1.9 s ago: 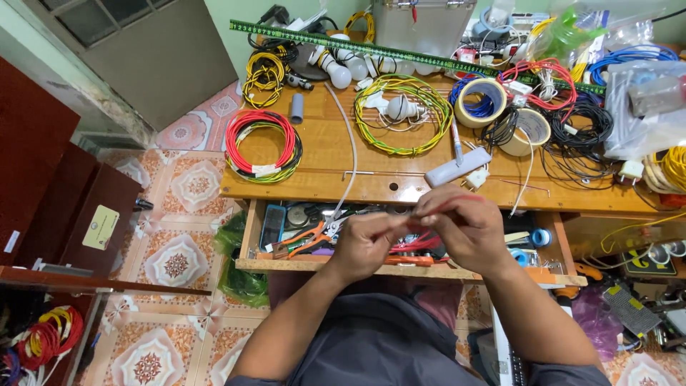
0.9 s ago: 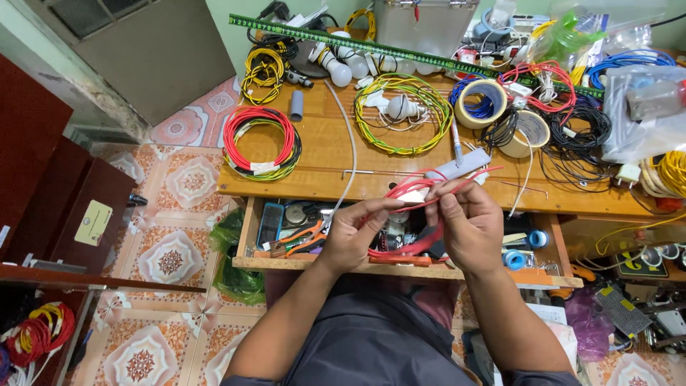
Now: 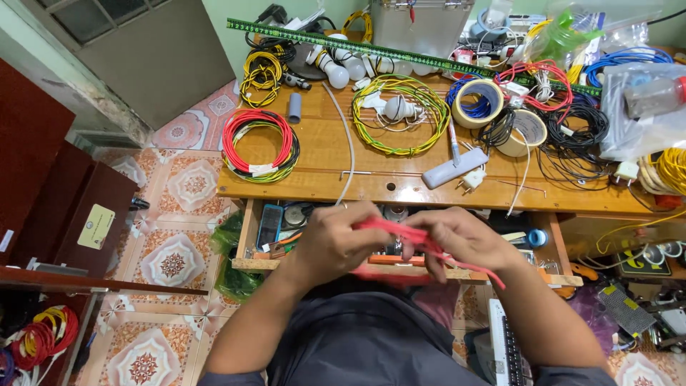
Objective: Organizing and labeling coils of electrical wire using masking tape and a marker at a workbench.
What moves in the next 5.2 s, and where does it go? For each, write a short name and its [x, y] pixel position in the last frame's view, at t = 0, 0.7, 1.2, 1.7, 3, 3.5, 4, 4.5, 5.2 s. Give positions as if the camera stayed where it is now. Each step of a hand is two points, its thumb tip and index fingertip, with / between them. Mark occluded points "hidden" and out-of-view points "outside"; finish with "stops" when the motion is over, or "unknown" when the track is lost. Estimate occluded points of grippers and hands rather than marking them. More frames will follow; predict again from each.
red electrical wire: [407, 234] [388, 235] [384, 222] [382, 160] [381, 227] [275, 161] [294, 200] [299, 216] [310, 227]
left hand: [389, 237]/[391, 242] [356, 207]/[350, 192] [359, 224]/[385, 203] [348, 167]/[357, 134] [319, 241]/[355, 250] [213, 144]/[212, 126] [238, 163]/[244, 143] [140, 184]/[148, 179] [89, 162]/[115, 157]
right hand: [435, 224]/[393, 237] [427, 262]/[431, 247] [484, 208]/[481, 201] [505, 191]/[502, 182] [587, 148]/[568, 155] [548, 229]/[529, 219] [574, 195]/[566, 196] [669, 229]/[652, 229] [532, 251]/[526, 245]

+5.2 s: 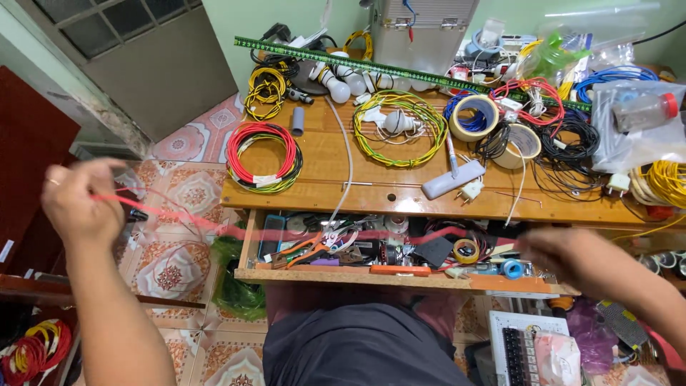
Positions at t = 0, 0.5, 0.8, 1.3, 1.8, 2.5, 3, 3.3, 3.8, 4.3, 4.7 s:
red electrical wire: [311, 235] [349, 301] [370, 280] [392, 245] [390, 221] [383, 228] [380, 226] [379, 226] [380, 239] [378, 252] [372, 244]
left hand: [95, 170]/[121, 165] [220, 262]/[216, 233] [354, 301]/[362, 278] [350, 265]/[353, 259] [349, 253]/[356, 244] [344, 262]/[350, 238] [360, 232]/[361, 235] [357, 226]/[367, 221] [374, 244]/[380, 243] [374, 268]/[368, 276] [364, 247]/[365, 255]
right hand: [526, 260]/[520, 254] [448, 312]/[449, 334] [394, 276]/[379, 296] [438, 229]/[428, 230] [434, 193]/[430, 188] [415, 207]/[419, 199] [406, 217]/[401, 216] [395, 226]/[392, 227] [380, 238]/[381, 238] [385, 241]/[387, 243] [373, 244]/[376, 246]

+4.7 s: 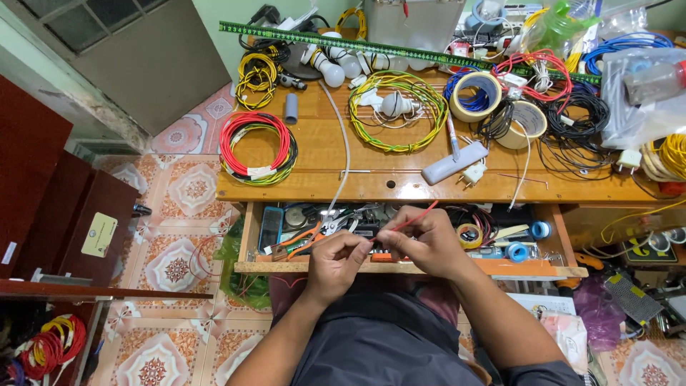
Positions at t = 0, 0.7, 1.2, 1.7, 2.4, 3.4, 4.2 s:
red electrical wire: [377, 237] [382, 224] [381, 230] [386, 235] [386, 236] [427, 247] [418, 186]
left hand: [369, 240]/[370, 248] [375, 223]/[375, 231] [375, 236]/[372, 244] [382, 245]/[384, 240] [382, 248]/[381, 247] [352, 277]/[357, 268] [341, 207]/[335, 204]
right hand: [378, 237]/[382, 239] [386, 219]/[388, 222] [387, 222]/[386, 224] [390, 233]/[383, 232] [399, 226]/[388, 228] [515, 211]/[508, 214] [562, 153]/[554, 158]

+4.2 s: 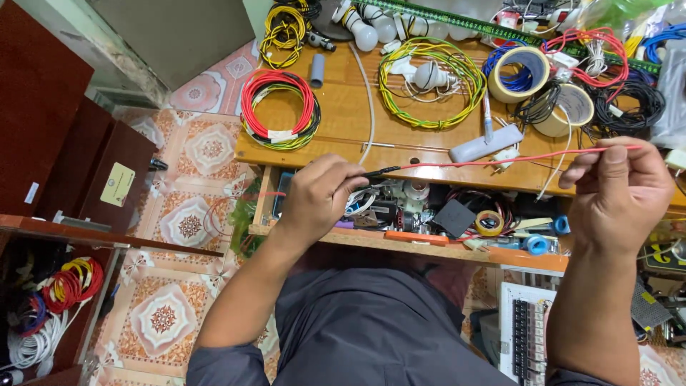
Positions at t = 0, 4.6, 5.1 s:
red electrical wire: [450, 164] [417, 192] [363, 224]
left hand: [367, 178]/[361, 175] [213, 163]/[217, 163] [218, 176]/[220, 183]
right hand: [617, 143]/[605, 148] outside unknown

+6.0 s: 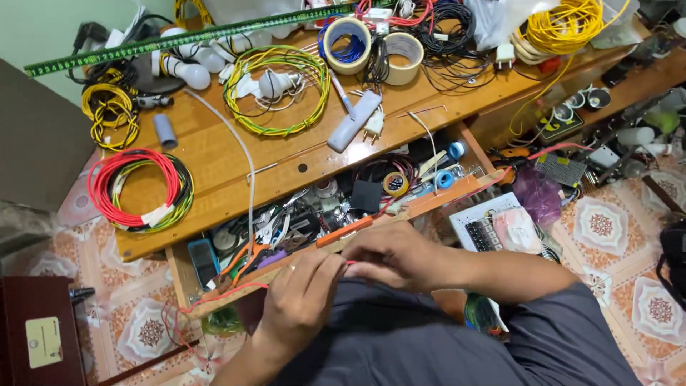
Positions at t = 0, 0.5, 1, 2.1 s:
red electrical wire: [349, 263] [368, 233] [363, 145] [271, 208]
left hand: [341, 271]/[342, 260] [281, 281]/[280, 272] [193, 269]/[185, 251] [233, 223]/[224, 233]
right hand: [347, 274]/[342, 262] [479, 195]/[470, 186] [535, 113]/[534, 119] [327, 207]/[337, 200]

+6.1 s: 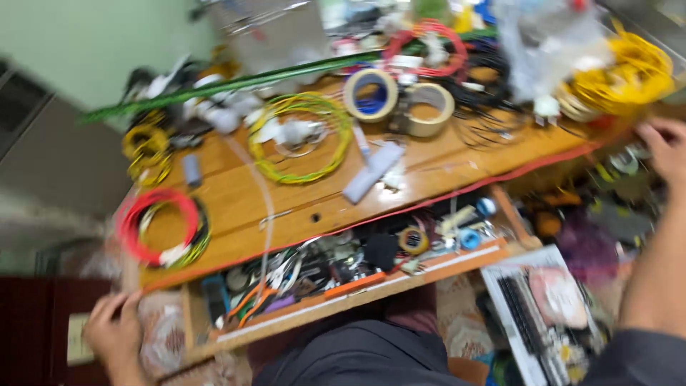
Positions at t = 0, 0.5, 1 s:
red electrical wire: [397, 213] [342, 251] [275, 318]
left hand: [135, 290]/[129, 292] [69, 335]/[76, 340] [212, 355]/[223, 349]

